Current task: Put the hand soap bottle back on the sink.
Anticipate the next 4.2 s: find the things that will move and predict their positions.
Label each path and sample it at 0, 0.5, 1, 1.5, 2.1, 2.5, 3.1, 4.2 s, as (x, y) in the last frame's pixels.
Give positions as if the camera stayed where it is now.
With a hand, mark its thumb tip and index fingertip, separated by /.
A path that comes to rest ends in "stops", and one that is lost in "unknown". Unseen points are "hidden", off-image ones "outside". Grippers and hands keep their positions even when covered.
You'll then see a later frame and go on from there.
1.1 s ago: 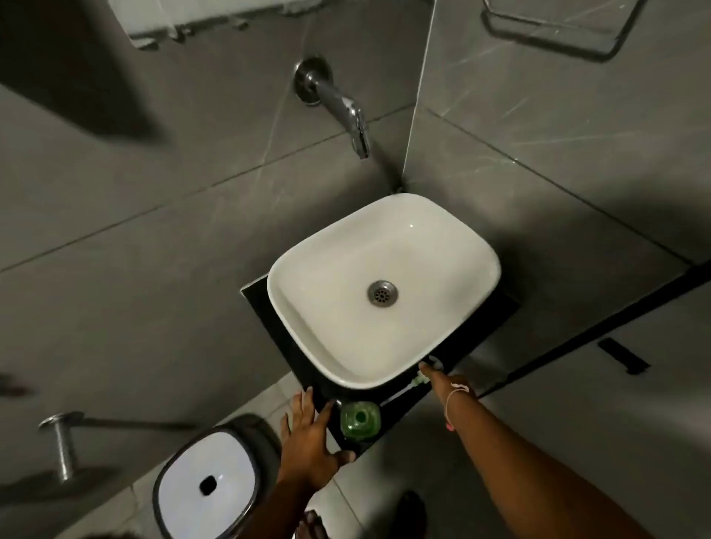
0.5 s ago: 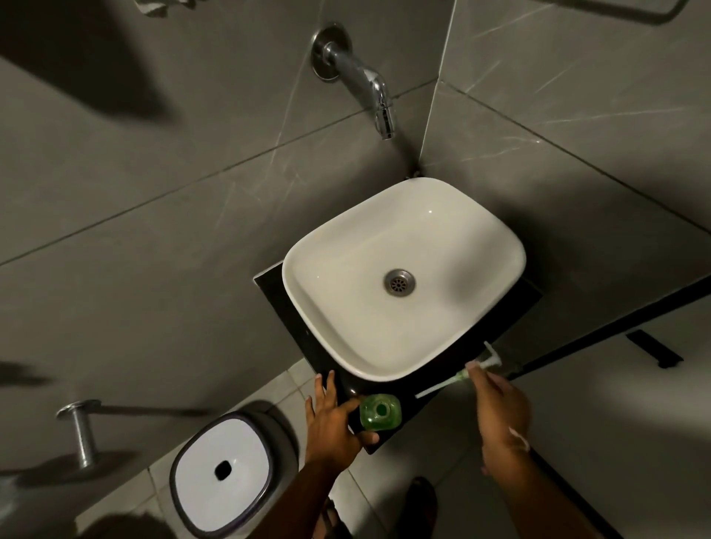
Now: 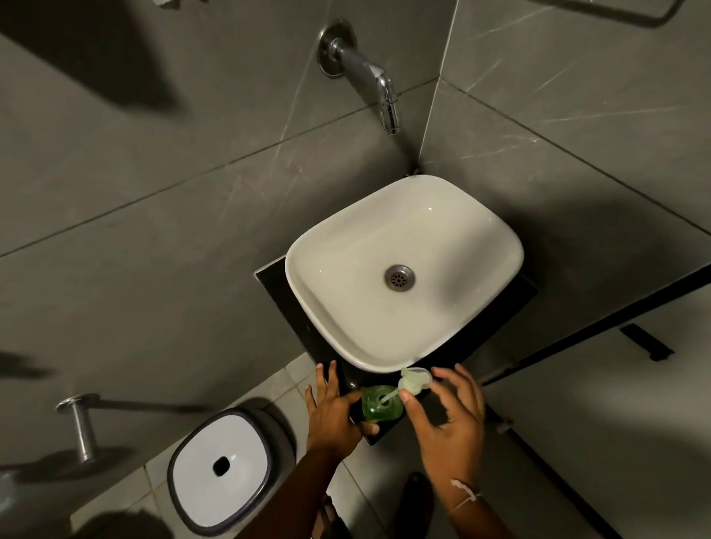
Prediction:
white soap pump with dip tube: (411, 382) (382, 394) (382, 395) (388, 396) (384, 401) (382, 395) (387, 396) (385, 401)
right hand: (405, 392)/(415, 384) (376, 407)/(391, 399) (373, 406)/(384, 382) (371, 408)/(388, 396) (363, 409)/(387, 387) (359, 411)/(387, 394) (366, 406)/(385, 391) (363, 415)/(385, 386)

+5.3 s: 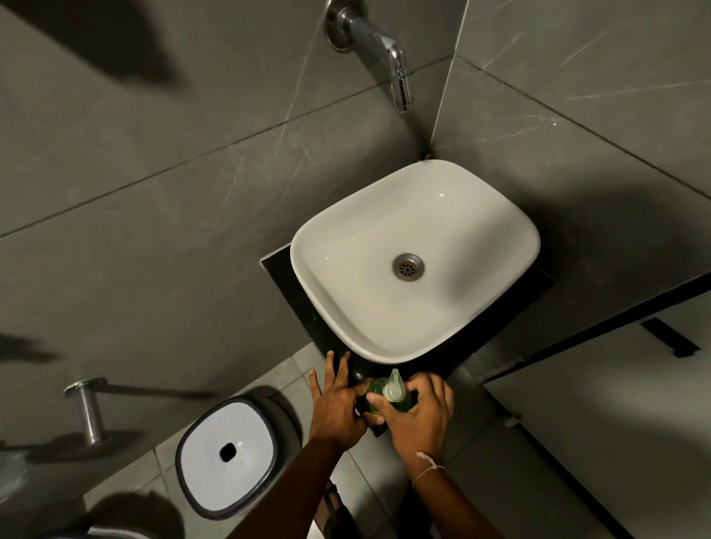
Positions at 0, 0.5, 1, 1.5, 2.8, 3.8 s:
right hand: (369, 397)/(401, 393) (373, 403)/(386, 375) (377, 402)/(390, 380) (375, 401)/(396, 392) (409, 387)/(391, 367) (391, 376)/(387, 364)

